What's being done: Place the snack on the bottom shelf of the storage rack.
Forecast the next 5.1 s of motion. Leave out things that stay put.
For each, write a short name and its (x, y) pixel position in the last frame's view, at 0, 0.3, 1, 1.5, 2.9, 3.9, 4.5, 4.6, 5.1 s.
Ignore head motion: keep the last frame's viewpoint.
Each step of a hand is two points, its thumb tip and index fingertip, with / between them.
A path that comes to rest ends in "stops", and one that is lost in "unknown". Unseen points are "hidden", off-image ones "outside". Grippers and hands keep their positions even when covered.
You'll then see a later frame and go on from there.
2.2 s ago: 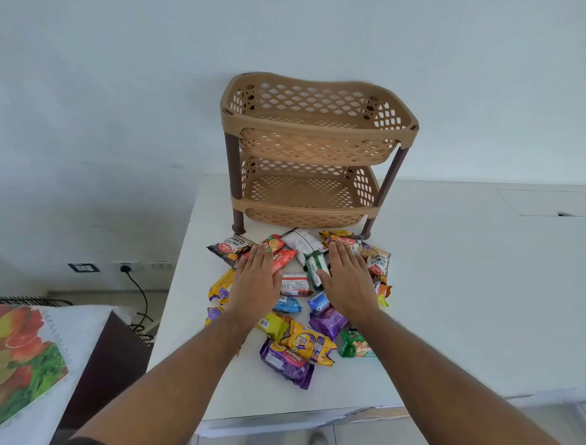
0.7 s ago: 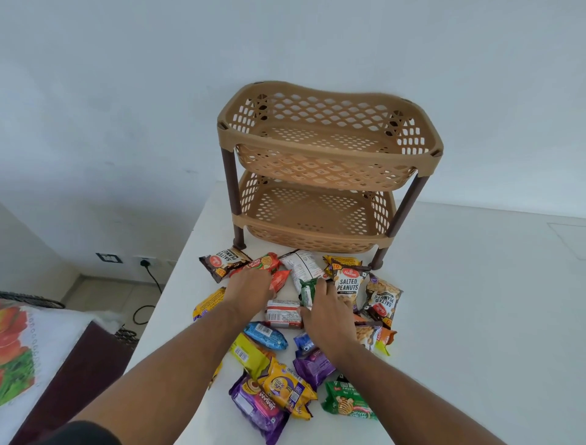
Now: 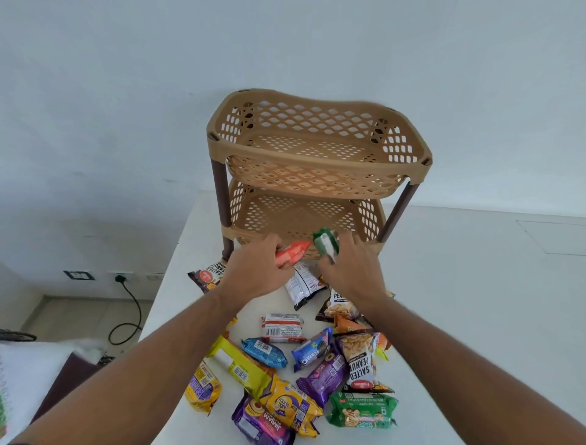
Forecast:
orange-red Treat biscuit pack: (290, 254) (295, 217) (310, 231) (303, 240) (306, 233) stops
small green and white snack pack: (326, 243) (337, 218) (334, 234) (334, 237) (340, 233) stops
white-backed snack pouch: (303, 284) (303, 284) (303, 284) (303, 284) (306, 287) (324, 276) (306, 224) (303, 216) (301, 205)
salted peanuts pouch: (340, 302) (340, 302) (340, 302) (340, 302) (341, 286) (355, 262) (343, 223) (339, 217) (328, 208)
left hand: (290, 266)/(281, 249) (290, 225)/(284, 211) (293, 232)/(298, 220) (283, 236)/(291, 229) (286, 298)/(314, 266) (318, 286)/(324, 258) (303, 230)/(289, 216) (301, 223)/(285, 212) (297, 209)/(282, 199)
right hand: (324, 257)/(335, 240) (344, 235)/(346, 211) (350, 234)/(341, 226) (349, 233)/(340, 229) (328, 289)/(352, 278) (357, 266)/(370, 247) (342, 227)/(357, 215) (339, 221)/(355, 208) (332, 210)/(337, 202)

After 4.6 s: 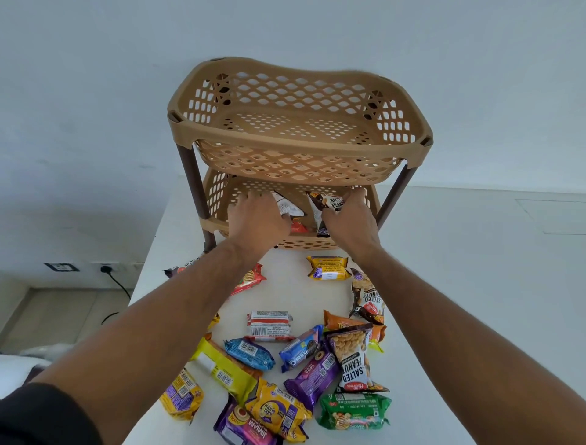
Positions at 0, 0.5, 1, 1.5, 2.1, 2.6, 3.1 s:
white-backed snack pouch: (287, 206) (285, 193) (290, 201) (295, 206) (289, 203) stops
salted peanuts pouch: (327, 207) (315, 198) (322, 199) (321, 202) (328, 199) stops
left hand: (286, 213)/(269, 200) (283, 196)/(267, 185) (271, 201)/(275, 193) (283, 206)/(285, 194) (294, 211)/(299, 187) (294, 238)/(299, 221) (284, 315)/(291, 299)
right hand: (328, 210)/(346, 194) (321, 197)/(327, 187) (336, 196)/(331, 195) (332, 200)/(328, 200) (333, 211)/(323, 191) (330, 229)/(321, 214) (331, 269)/(328, 260)

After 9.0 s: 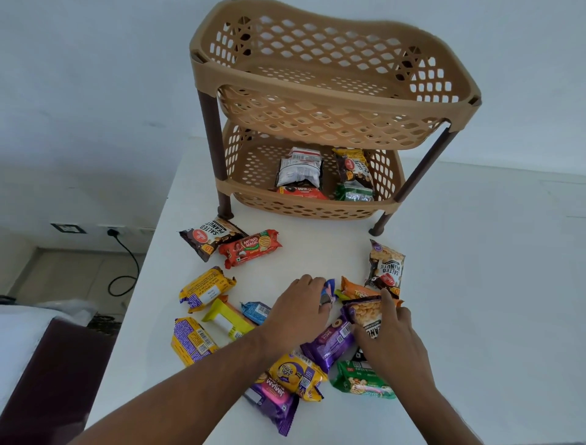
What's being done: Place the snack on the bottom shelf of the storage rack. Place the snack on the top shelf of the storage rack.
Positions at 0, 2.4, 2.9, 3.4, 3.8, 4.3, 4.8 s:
blue Oreo pack: (327, 293) hidden hidden hidden (257, 176) stops
salted peanuts pouch: (366, 317) hidden hidden (268, 152) stops
light blue biscuit pack: (257, 312) (257, 312) (257, 312) (257, 312) (257, 312) (257, 312) (276, 323)

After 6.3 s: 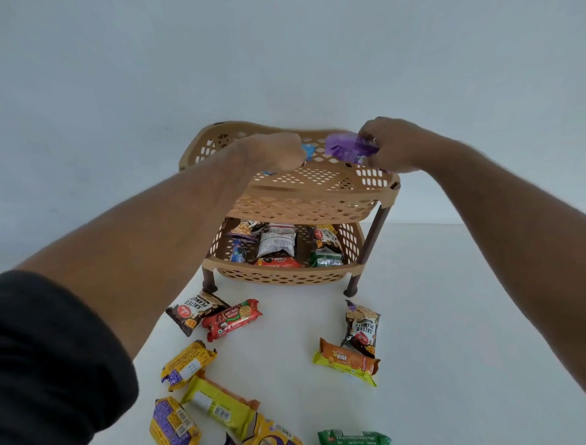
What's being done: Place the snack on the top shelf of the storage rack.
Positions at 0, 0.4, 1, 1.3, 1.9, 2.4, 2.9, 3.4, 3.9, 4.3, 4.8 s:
light blue biscuit pack: (305, 151) (303, 187) (295, 209) stops
purple biscuit pack: (349, 147) (334, 184) (334, 202) stops
orange and lime Treat wafer packs: (346, 362) (346, 362) (346, 362) (346, 362) (346, 362) (359, 368) (346, 362) (340, 284) (266, 76) (234, 89) (237, 125)
salted peanuts pouch: (361, 328) (361, 328) (361, 328) (361, 328) (361, 328) (362, 318) (366, 328) (379, 310) (321, 141) (251, 149) (227, 175)
left hand: (294, 157)/(293, 163) (290, 185)/(294, 183) (303, 184)/(302, 180) (339, 160)/(335, 157) (356, 355)/(354, 340) (344, 371)/(350, 343) (332, 363)/(337, 341) (337, 298)/(333, 267) (266, 96)/(257, 83) (244, 95)/(230, 101) (245, 140)/(228, 135)
right hand: (367, 162)/(360, 146) (361, 179)/(342, 181) (346, 182)/(337, 175) (350, 157)/(349, 149) (390, 291)/(400, 282) (345, 320)/(378, 318) (362, 333)/(377, 318) (374, 311)/(378, 286) (329, 154)/(317, 112) (262, 158)/(255, 128) (241, 189)/(229, 172)

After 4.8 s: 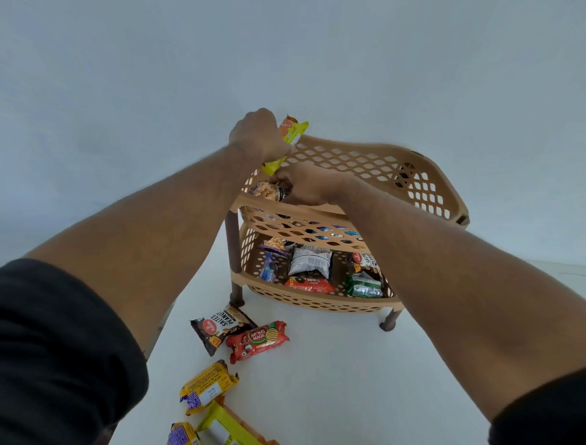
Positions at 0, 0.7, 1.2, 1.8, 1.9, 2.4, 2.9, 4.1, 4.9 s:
orange and lime Treat wafer packs: (287, 139) (298, 192) (287, 198) (287, 198) (287, 198) (287, 198) (287, 198) hidden hidden
salted peanuts pouch: (269, 191) (284, 198) (284, 198) (284, 198) (284, 198) (284, 198) (284, 198) hidden hidden
red biscuit roll pack: (257, 340) (257, 340) (257, 340) (265, 337) (267, 336) (273, 334) (309, 343) (368, 147) (345, 192)
green cookie pack: outside outside outside outside outside outside outside (406, 173) (378, 194)
left hand: (291, 153)/(273, 146) (281, 187)/(286, 183) (303, 175)/(302, 170) (329, 308)/(325, 302) (308, 340)/(306, 324) (273, 348)/(271, 316) (305, 358)/(307, 323) (371, 167)/(358, 142) (347, 203)/(338, 181)
right hand: (282, 205)/(270, 185) (325, 187)/(318, 179) (344, 172)/(333, 169) (359, 350)/(348, 342) (358, 397)/(349, 380) outside outside (421, 192)/(411, 165) (395, 208)/(385, 191)

